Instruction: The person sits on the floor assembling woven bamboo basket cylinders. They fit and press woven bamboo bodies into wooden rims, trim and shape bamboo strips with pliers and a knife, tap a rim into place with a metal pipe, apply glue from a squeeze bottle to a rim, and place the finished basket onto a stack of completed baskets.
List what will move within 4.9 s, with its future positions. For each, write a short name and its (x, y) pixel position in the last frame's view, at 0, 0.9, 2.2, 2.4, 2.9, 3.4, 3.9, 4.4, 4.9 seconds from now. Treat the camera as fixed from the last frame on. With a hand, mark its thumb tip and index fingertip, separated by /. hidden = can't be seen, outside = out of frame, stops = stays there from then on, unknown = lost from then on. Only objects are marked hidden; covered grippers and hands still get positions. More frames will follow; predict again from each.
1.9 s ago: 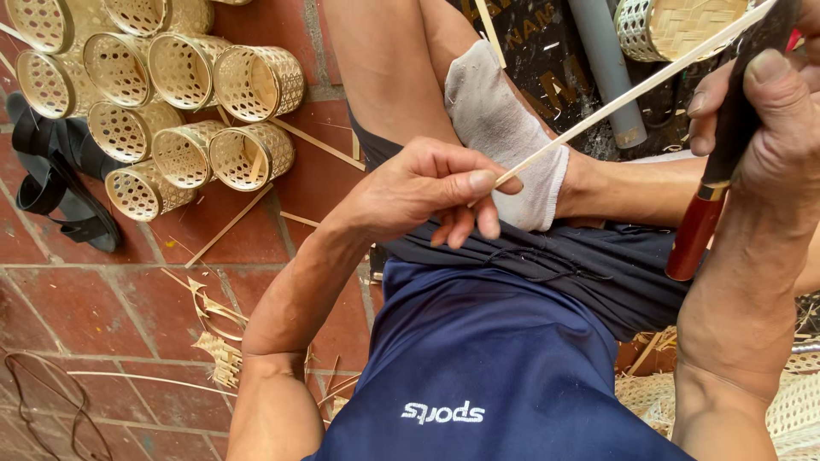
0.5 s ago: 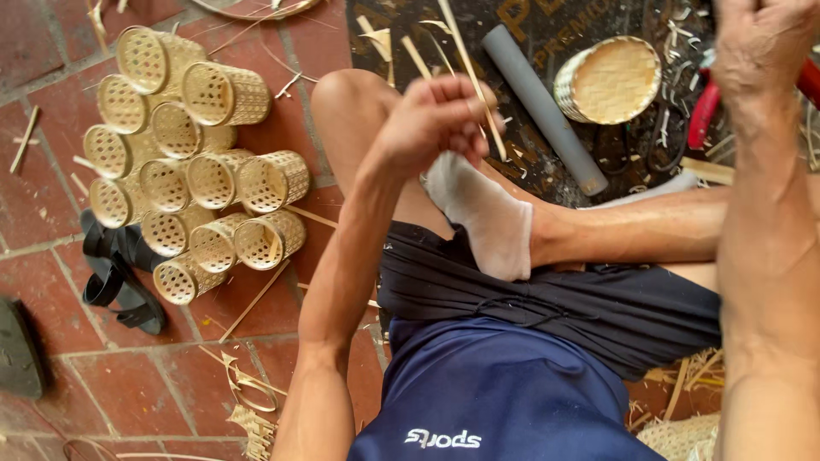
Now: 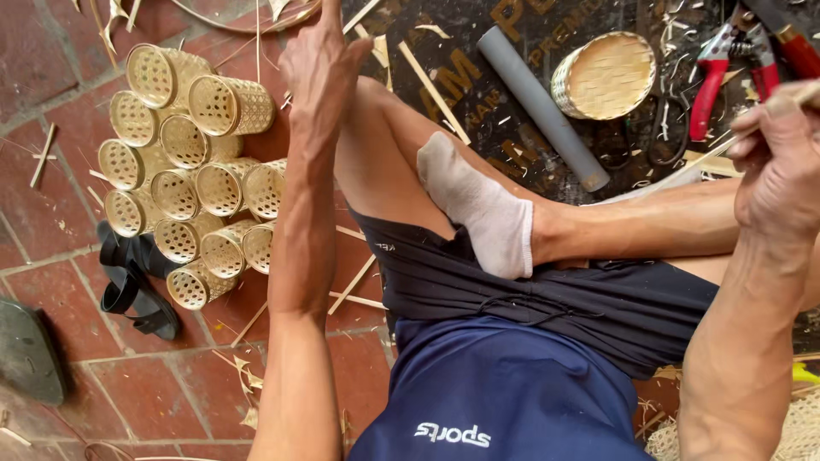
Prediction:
thin bamboo strip: (730, 141) (697, 165) (588, 180) (534, 214) (553, 234) (551, 193) (566, 245) (566, 228) (540, 143)
thin bamboo strip: (359, 18) (331, 58) stops
gray pipe: (543, 109) (542, 100) (665, 227) (661, 294) (561, 161) (626, 182) (661, 204) (632, 205) (575, 162)
left hand: (399, 41)/(382, 4) (525, 167)/(531, 131) (525, 268)/(555, 254) (535, 279)/(541, 271) (497, 216)/(534, 249) (546, 221)/(536, 183) (542, 243)/(560, 234) (553, 213)/(561, 245) (492, 188)/(484, 151)
right hand: (768, 103)/(760, 111) (752, 172)/(738, 187) (610, 68)/(601, 102) (493, 148)/(510, 165) (673, 244)/(658, 259) (557, 231)/(566, 206) (591, 266)/(618, 211) (575, 241)/(594, 199) (606, 156)/(602, 138)

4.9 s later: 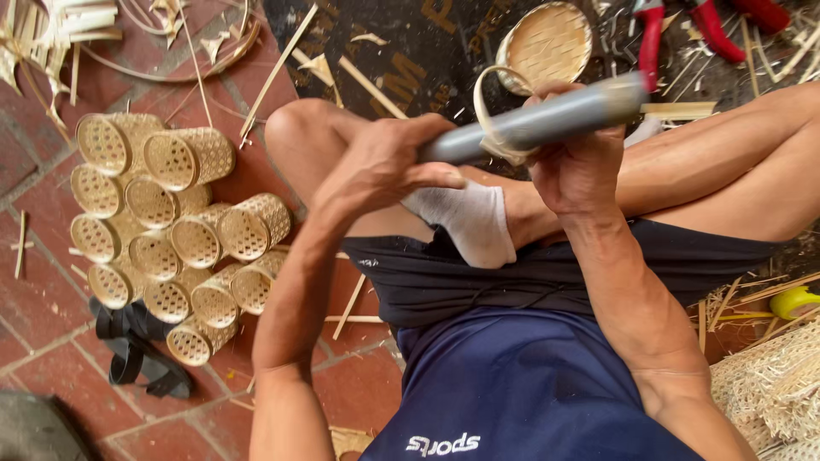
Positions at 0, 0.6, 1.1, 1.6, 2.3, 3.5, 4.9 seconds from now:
thin bamboo strip: (491, 118) (552, 109) (499, 146) (551, 57) (571, 5) (572, 79) (552, 35)
gray pipe: (525, 128) (331, 41) (327, 33) stops
red-handled pruning shears: (682, 26) (682, 26) (698, 29) (725, 14) (610, 187) (671, 62) (671, 62)
left hand: (454, 173)/(440, 138) (389, 51)/(381, 0) (458, 130)/(472, 127) (493, 94)/(505, 82) (528, 129)/(525, 108) (533, 181)/(550, 163) (529, 113)/(532, 100)
right hand: (556, 116)/(549, 99) (600, 91)/(588, 82) (626, 48)/(650, 26) (702, 44)/(719, 37) (605, 196)/(609, 130) (612, 160)/(599, 146) (555, 101)/(560, 104)

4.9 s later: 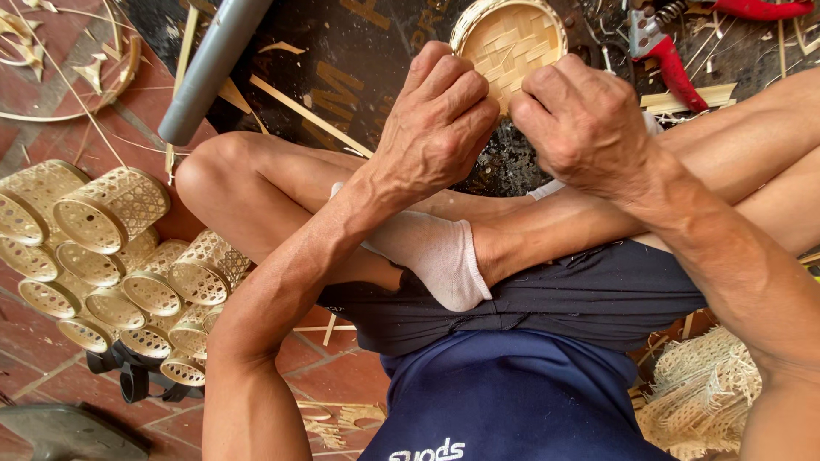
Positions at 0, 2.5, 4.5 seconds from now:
woven bamboo basket: (510, 51) hidden (501, 92)

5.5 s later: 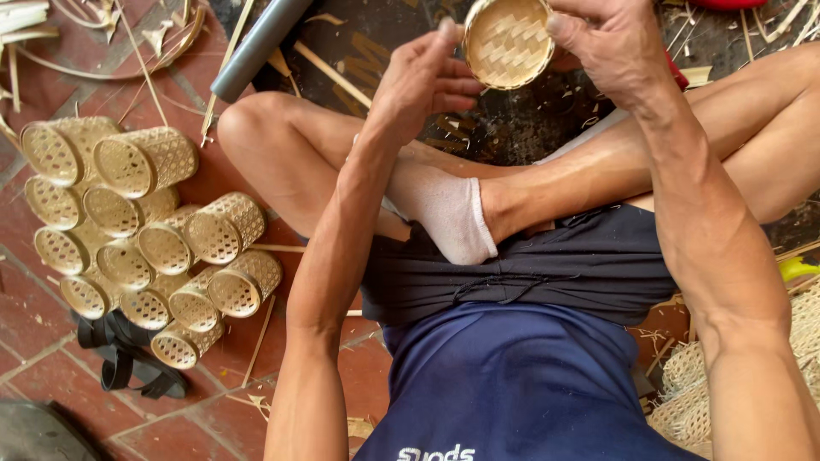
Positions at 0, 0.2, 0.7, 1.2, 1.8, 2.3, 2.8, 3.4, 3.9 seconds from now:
knife with red handle: hidden hidden hidden outside (565, 15) (534, 26) (543, 39) (560, 17) (572, 36)
woven bamboo basket: (509, 41) (498, 36) (480, 33) (494, 29) (509, 20) (501, 26) (502, 29) (512, 32) (512, 27)
left hand: (447, 28)/(463, 23) (450, 37)/(439, 6) (487, 97)/outside (497, 92)/outside (511, 86)/outside (504, 91)/outside (499, 99)/outside (509, 101)/outside (511, 91)/outside
right hand: (550, 15)/(545, 14) (547, 37)/(548, 18) unknown

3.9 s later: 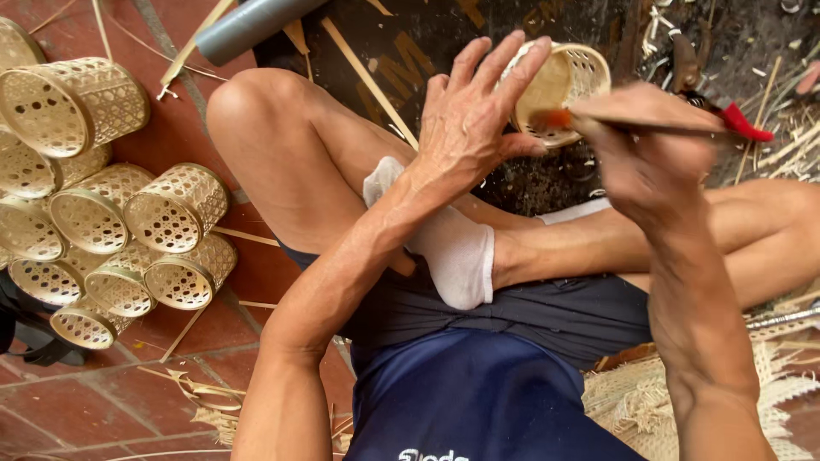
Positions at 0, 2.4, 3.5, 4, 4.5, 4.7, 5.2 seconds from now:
knife with red handle: (609, 123) (772, 83) stops
gray pipe: (254, 23) (687, 181) (652, 162) (658, 70) (662, 4) outside (502, 190)
woven bamboo basket: (559, 93) (569, 73) (564, 82) (563, 65) (483, 91) (475, 137) (478, 150)
left hand: (534, 150)/(542, 37) (540, 126)/(569, 14) (529, 131)/(564, 22) (550, 126)/outside (347, 104)/(470, 62) (369, 130)/(487, 115) (371, 149)/(471, 127)
right hand: (584, 104)/(586, 101) (819, 181)/(773, 154) (762, 87)/(724, 130) unknown

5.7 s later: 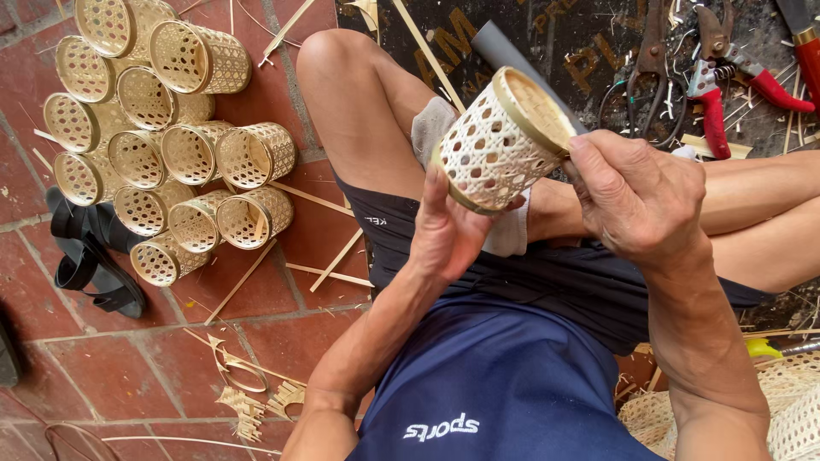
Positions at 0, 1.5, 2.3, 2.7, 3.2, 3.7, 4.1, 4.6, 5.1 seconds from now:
woven bamboo basket: (504, 141) (484, 208) (486, 232) (486, 229) (492, 235) (497, 239) (503, 218) (503, 223) (442, 210)
left hand: (431, 174)/(473, 130) (484, 262)/(449, 198) (487, 294)/(448, 208) (496, 266)/(480, 228) (496, 286)/(461, 196) (513, 291)/(489, 214) (502, 259)/(464, 189) (507, 271)/(477, 189) (468, 284)/(436, 180)
right hand: (572, 151)/(574, 135) (538, 228)/(546, 208) (538, 232)/(543, 220) (533, 243)/(537, 232) (540, 243)/(546, 227) (545, 248)/(552, 244) (527, 269)/(551, 240) (534, 260)/(543, 250) unknown

